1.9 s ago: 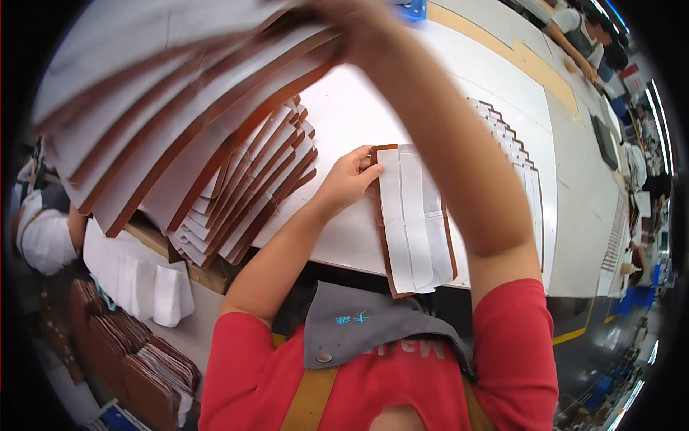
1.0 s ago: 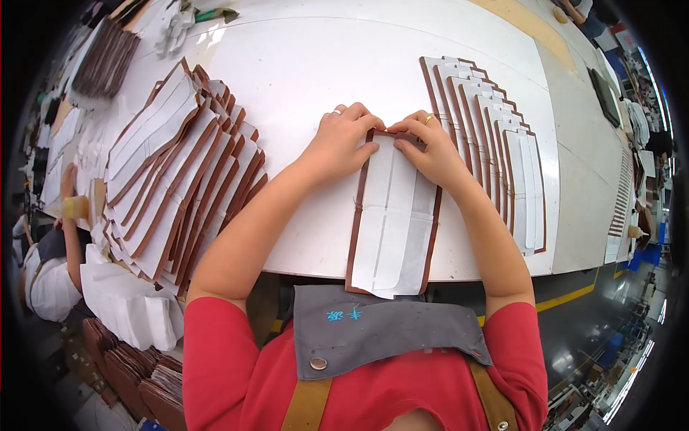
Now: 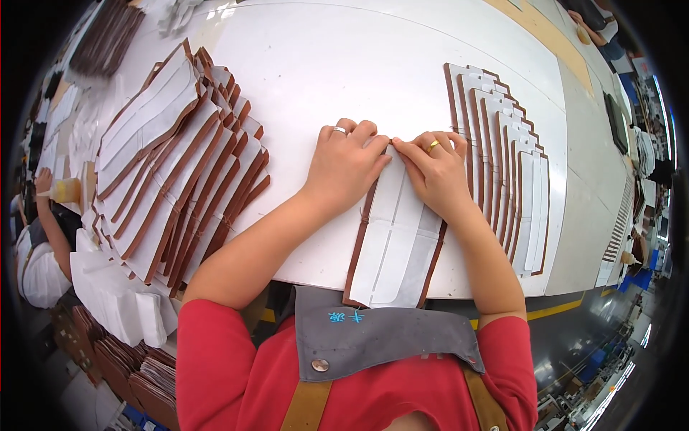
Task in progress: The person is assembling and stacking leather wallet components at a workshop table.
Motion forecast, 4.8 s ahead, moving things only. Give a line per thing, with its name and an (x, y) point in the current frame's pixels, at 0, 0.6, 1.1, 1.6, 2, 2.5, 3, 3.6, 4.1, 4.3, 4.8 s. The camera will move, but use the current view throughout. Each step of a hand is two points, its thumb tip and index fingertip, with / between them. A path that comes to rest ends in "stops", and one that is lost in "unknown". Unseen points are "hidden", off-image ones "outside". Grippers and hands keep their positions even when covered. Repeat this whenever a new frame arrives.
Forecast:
brown-edged white wallet panel: (398, 226) (395, 227) (397, 220) (392, 156) (384, 155) (391, 154) (389, 154) (381, 157) (363, 180) (359, 181) (359, 185)
left hand: (382, 160)/(382, 145) (381, 156)/(376, 146) (372, 169)/(377, 143) (309, 136)/(302, 102) (312, 125)/(299, 95) (315, 131)/(300, 96) (313, 130)/(298, 97) (307, 129)/(296, 98) (405, 148)/(416, 126) (412, 156)/(423, 144) (410, 156)/(425, 155)
right hand: (406, 156)/(398, 144) (407, 159)/(395, 149) (428, 152)/(433, 151) (475, 137)/(476, 136) (463, 141)/(459, 134) (463, 138)/(461, 131) (464, 138)/(463, 130) (460, 142)/(452, 132) (436, 163)/(436, 147) (434, 163)/(437, 145) (433, 171)/(436, 160)

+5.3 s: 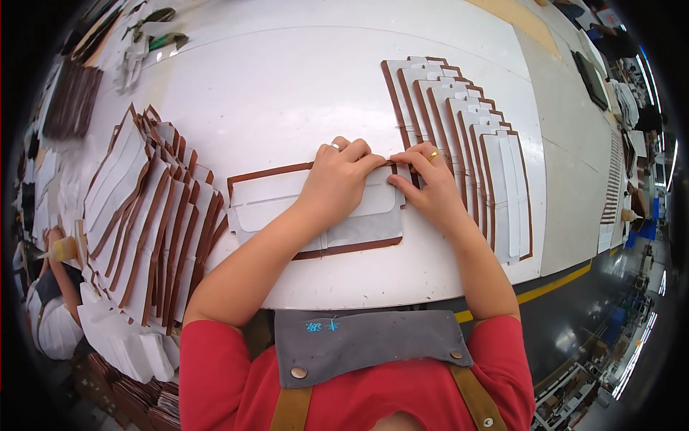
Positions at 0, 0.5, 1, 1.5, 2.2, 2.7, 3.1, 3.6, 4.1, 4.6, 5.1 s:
brown-edged white wallet panel: (317, 209) (315, 210) (319, 207) (316, 211) (319, 212) (328, 224) (334, 230) stops
left hand: (362, 168)/(380, 164) (361, 170)/(381, 165) (357, 171)/(375, 165) (341, 175)/(364, 167) (348, 178)/(375, 165) (343, 173)/(359, 159) (326, 188)/(335, 179) (305, 205)/(310, 190) (307, 208)/(316, 196) (306, 208)/(321, 194) (286, 218)/(291, 200)
right hand: (392, 180)/(395, 160) (390, 187)/(388, 172) (409, 169)/(403, 150) (399, 171)/(387, 154) (407, 165)/(401, 158) (382, 182)/(376, 157) (379, 191)/(363, 173) (341, 197)/(327, 185) (348, 212)/(331, 200) (373, 193)/(358, 182) (327, 206)/(311, 188)

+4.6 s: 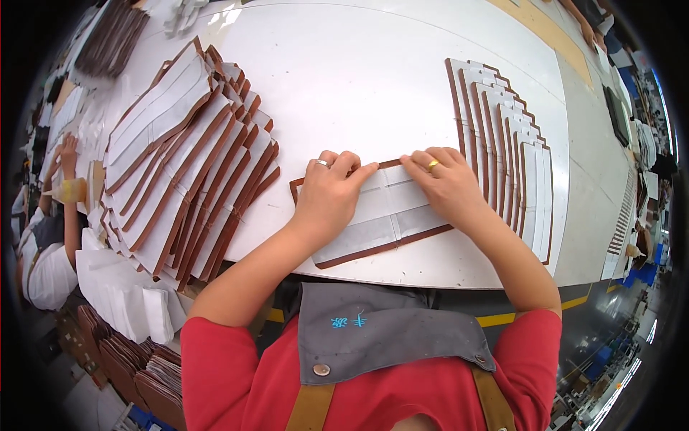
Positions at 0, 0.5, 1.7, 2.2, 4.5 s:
left hand: (354, 180)/(373, 168) (333, 186)/(343, 169) (324, 218)/(315, 198) (326, 222)/(315, 196) (346, 183)/(340, 149)
right hand: (421, 176)/(409, 163) (377, 180)/(365, 160) (333, 185)/(318, 177) (348, 192)/(321, 179) (369, 154)/(363, 151)

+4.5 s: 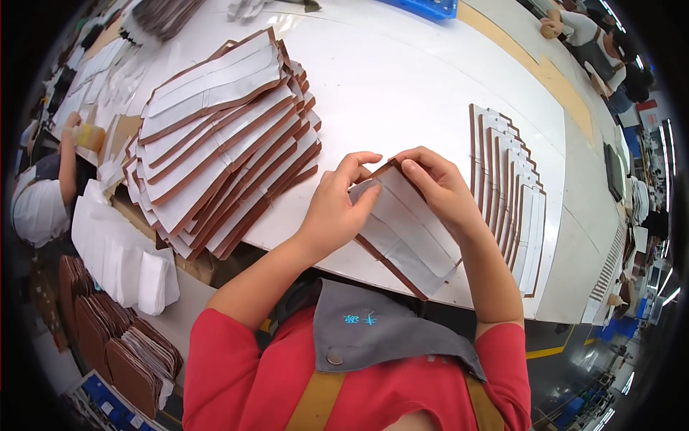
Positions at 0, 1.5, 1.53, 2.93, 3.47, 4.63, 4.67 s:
brown-edged white wallet panel: (405, 228) (407, 202) (404, 202) (409, 242) (410, 252) (187, 37) (182, 40)
left hand: (376, 191)/(376, 160) (382, 190)/(389, 159) (383, 191)/(389, 161) (403, 193)/(409, 184) (416, 218)/(421, 207) (142, 72)/(145, 44) (133, 71)/(139, 45)
right hand: (400, 170)/(393, 167) (417, 191)/(410, 169) (413, 192)/(405, 170) (458, 215)/(467, 201) (463, 216)/(469, 200) (472, 215)/(469, 204) (472, 215)/(470, 205)

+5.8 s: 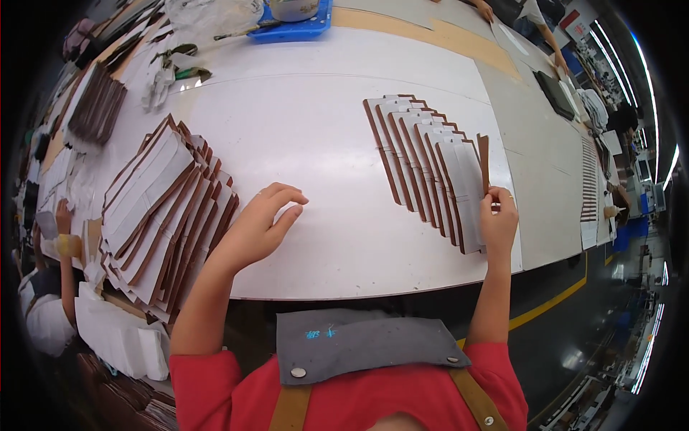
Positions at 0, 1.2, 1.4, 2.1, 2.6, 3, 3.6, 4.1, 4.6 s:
brown-edged white wallet panel: (484, 192) (323, 250) (326, 248) (463, 193) (473, 196) (426, 237) (435, 236) (432, 235) (422, 245)
pair of brown-edged white wallet panels: (386, 149) (386, 149) (386, 149) (386, 149) (381, 160) (316, 209) (301, 183) stops
fanned stack of brown-edged white wallet panels: (439, 178) (439, 178) (439, 178) (439, 178) (439, 178) (439, 178) (383, 199) (380, 204) (348, 207)
left hand: (297, 207)/(303, 201) (340, 194)/(341, 191) (338, 192)/(339, 183) (380, 145)/(376, 130) (362, 123)/(353, 109) (280, 201)/(269, 166) (370, 164)/(344, 135) (373, 212)/(351, 163) (382, 236)/(388, 211)
right hand: (479, 197)/(479, 193) (375, 199)/(372, 184) (374, 197)/(371, 183) (523, 221)/(533, 211) (453, 196)/(455, 176) (409, 218)/(405, 199) (430, 186)/(431, 166) (416, 198)/(412, 176) (418, 198)/(417, 189)

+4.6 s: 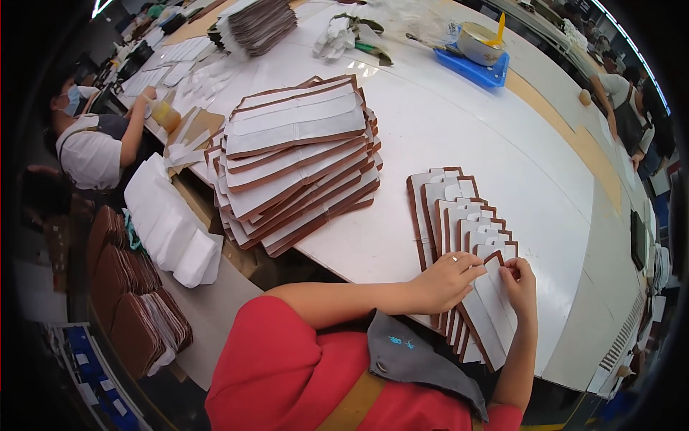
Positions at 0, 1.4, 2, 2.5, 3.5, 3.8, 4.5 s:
fanned stack of brown-edged white wallet panels: (463, 248) (444, 246) stops
left hand: (467, 286)/(485, 269) (488, 257)/(497, 253) (483, 264)/(497, 258) (479, 265)/(503, 259) (486, 260)/(502, 249) (485, 251)/(496, 239) (484, 250)/(497, 248)
right hand: (503, 271)/(505, 264) (510, 266)/(505, 255) (509, 270)/(505, 261) (510, 273)/(511, 260) (517, 251)/(516, 238) (507, 253)/(504, 246) (509, 255)/(504, 249)

